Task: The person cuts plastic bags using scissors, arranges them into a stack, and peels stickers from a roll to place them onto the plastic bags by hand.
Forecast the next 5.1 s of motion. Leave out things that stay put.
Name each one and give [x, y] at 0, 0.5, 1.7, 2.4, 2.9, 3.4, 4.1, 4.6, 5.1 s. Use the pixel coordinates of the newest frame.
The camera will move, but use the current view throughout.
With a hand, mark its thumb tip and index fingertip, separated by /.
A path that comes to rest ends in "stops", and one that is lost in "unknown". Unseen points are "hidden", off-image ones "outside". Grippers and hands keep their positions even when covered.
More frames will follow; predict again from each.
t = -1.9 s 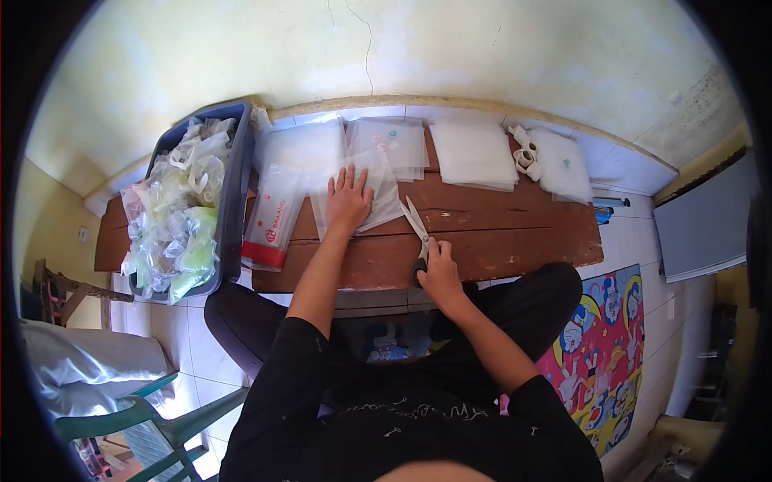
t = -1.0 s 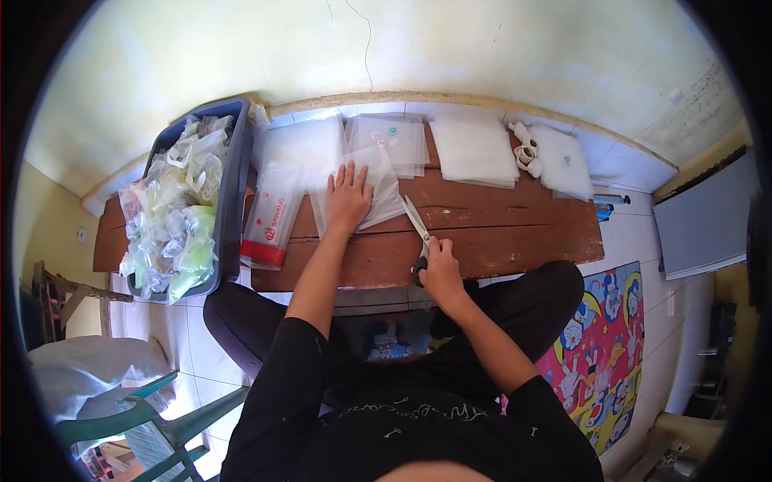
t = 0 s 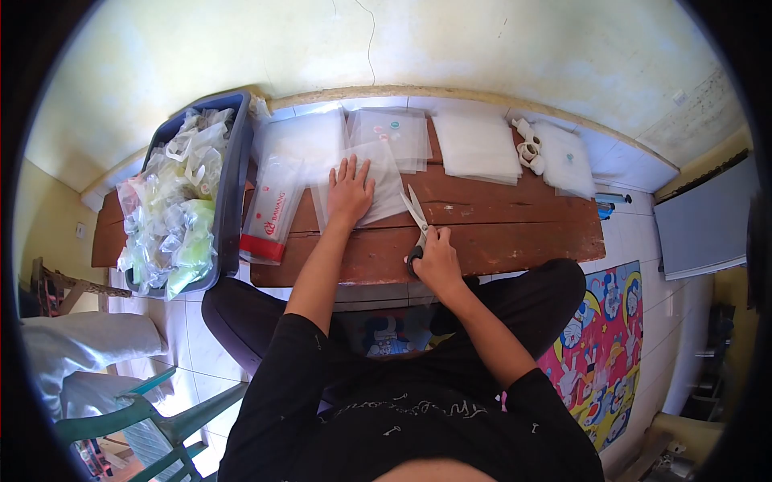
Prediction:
black-handled scissors: [423, 225] [428, 231] [424, 223] [429, 227] [422, 216] [423, 215] [416, 206] [423, 208] [418, 201]
right hand: [417, 257]/[431, 231] [418, 261]/[434, 234] [415, 253]/[431, 227] [419, 259]/[436, 229] [411, 246]/[430, 219] [414, 245]/[428, 218] [408, 235]/[424, 210] [419, 238]/[430, 211] [418, 229]/[425, 205]

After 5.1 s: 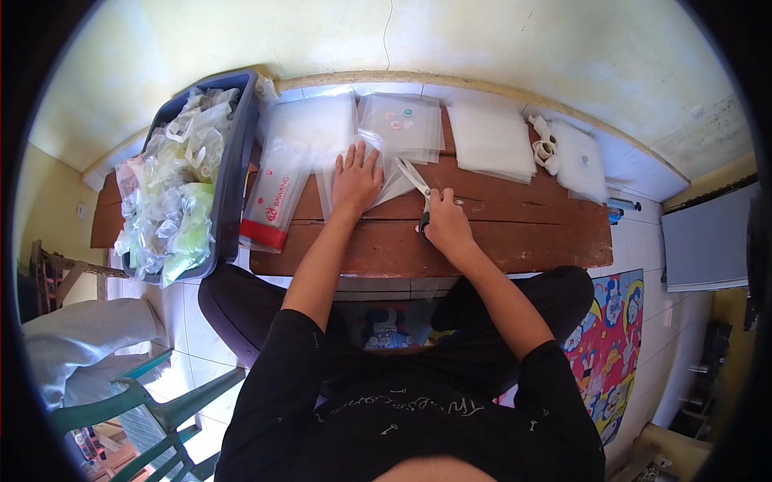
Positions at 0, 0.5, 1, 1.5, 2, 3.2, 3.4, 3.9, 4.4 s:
black-handled scissors: [428, 194] [427, 189] [415, 184] [431, 191] [423, 181] [413, 152] [412, 146] [427, 121] [463, 187]
right hand: [427, 223]/[435, 199] [423, 220]/[436, 195] [421, 208]/[426, 190] [426, 224]/[439, 196] [420, 211]/[432, 186] [429, 174]/[429, 161] [427, 166]/[427, 153] [425, 155]/[443, 129] [445, 217]/[466, 187]

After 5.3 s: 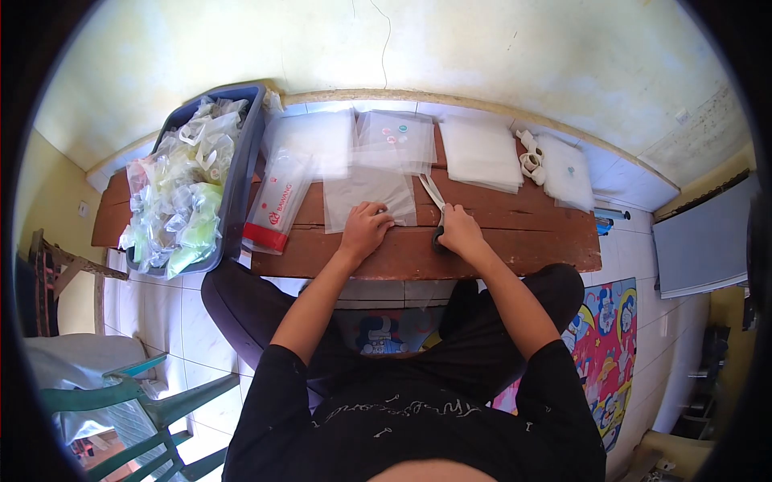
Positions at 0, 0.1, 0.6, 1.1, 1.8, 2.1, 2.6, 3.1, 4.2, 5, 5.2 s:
clear cut plastic sheet: [369, 198] [369, 196] [371, 194] [373, 195] [381, 192] [394, 181] [396, 186] [403, 180] [477, 155] stops
left hand: [391, 224]/[390, 219] [390, 220]/[389, 217] [395, 203]/[392, 201] [395, 216]/[393, 213] [389, 214]/[385, 213] [380, 213]/[374, 227] [382, 207]/[385, 205] [374, 205]/[375, 206] [452, 154]/[446, 154] [469, 171]/[466, 163] [471, 177]/[470, 170]
right hand: [445, 231]/[449, 215] [442, 231]/[447, 214] [412, 199]/[418, 187] [417, 195]/[420, 187] [422, 184]/[414, 183] [441, 171]/[426, 163] [442, 168]/[439, 160] [453, 160]/[451, 152] [509, 146]/[513, 141] [513, 143]/[519, 131] [492, 155]/[497, 140]

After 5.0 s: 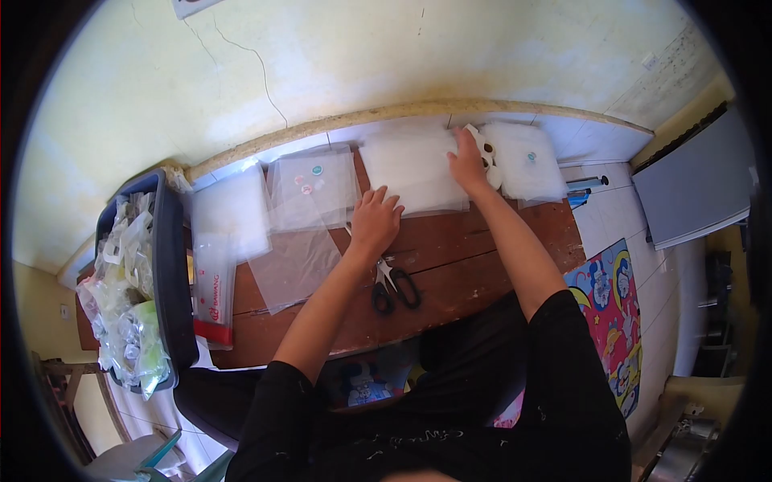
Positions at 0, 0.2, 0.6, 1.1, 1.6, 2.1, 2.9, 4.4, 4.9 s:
clear cut plastic sheet: [294, 265] [294, 265] [294, 265] [299, 256] [306, 253] [244, 209] [235, 210] [208, 231] [208, 231]
red-printed plastic bag package: [214, 293] [214, 293] [214, 293] [214, 293] [214, 293] [214, 293] [214, 293] [243, 315] [248, 321]
left hand: [401, 207]/[395, 197] [406, 212]/[402, 202] [393, 220]/[389, 207] [329, 275]/[324, 266] [304, 261]/[309, 255] [202, 228]/[206, 222] [206, 220]/[192, 214] [214, 289]/[209, 281] [226, 293]/[217, 279]
right hand: [452, 149]/[457, 131] [430, 170]/[432, 150] [415, 179]/[414, 156] [342, 265]/[344, 250] [309, 262]/[313, 260] [231, 202]/[229, 209] [250, 178]/[254, 162] [239, 274]/[236, 265] [239, 289]/[236, 279]

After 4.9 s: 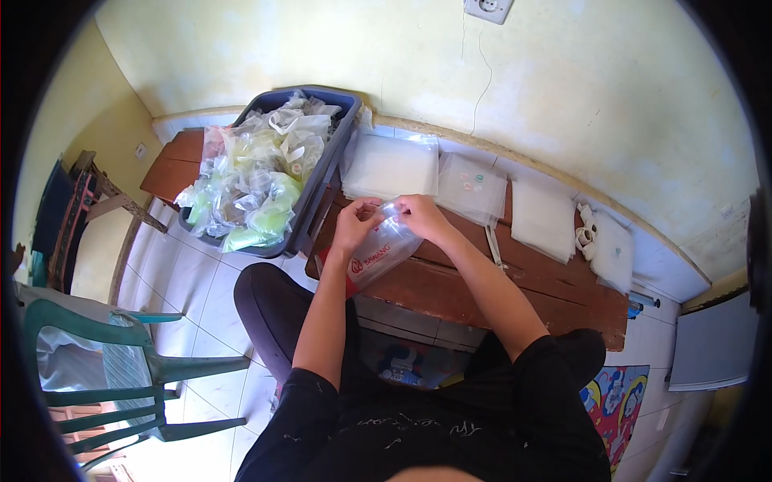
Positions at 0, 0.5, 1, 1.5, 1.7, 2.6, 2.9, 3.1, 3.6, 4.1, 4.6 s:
long clear plastic bag: hidden hidden hidden hidden hidden hidden [401, 210] [404, 210] [413, 206] [443, 163] [447, 159]
left hand: [381, 216]/[379, 202] [385, 222]/[382, 206] [397, 220]/[398, 205] [396, 215]/[397, 205] [395, 214]/[396, 206] [397, 217]/[397, 209] [397, 220]/[396, 213] [397, 221]/[397, 213] [396, 220]/[397, 211] [386, 212]/[387, 209] [367, 196]/[363, 183]
right hand: [395, 219]/[396, 211] [399, 208]/[401, 205] [401, 207]/[404, 204] [402, 204]/[403, 200] [399, 204]/[402, 202] [400, 210]/[401, 206] [405, 200]/[408, 198] [410, 192]/[412, 193] [437, 163]/[439, 162] [482, 126]/[482, 128] [516, 132]/[513, 133]

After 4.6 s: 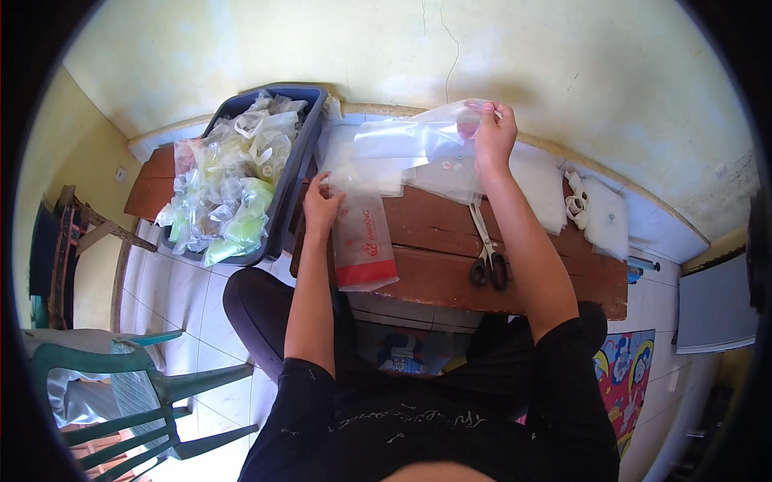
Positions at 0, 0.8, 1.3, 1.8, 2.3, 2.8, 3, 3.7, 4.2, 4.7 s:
red-printed plastic bag package: [363, 239] [371, 249] [371, 249] [360, 243] [356, 233] [408, 213] [428, 202] [441, 251] [473, 176] [412, 257]
long clear plastic bag: [410, 142] [442, 229] [463, 210] [454, 246] stops
left hand: [341, 189]/[335, 175] [414, 185]/[419, 181] [401, 159]/[405, 155] [342, 209]/[330, 200] [340, 216]/[335, 211] [384, 210]/[378, 199] [398, 198]/[390, 188] [426, 219]/[418, 221] [439, 168]/[432, 168] [396, 218]/[395, 223]
right hand: [488, 103]/[485, 105] [475, 197]/[475, 191] [502, 184]/[499, 180] [441, 204]/[453, 185] [368, 214]/[375, 205] [422, 208]/[433, 203] [446, 202]/[454, 197] [464, 233]/[468, 230] [496, 188]/[496, 187] [435, 239]/[436, 238]

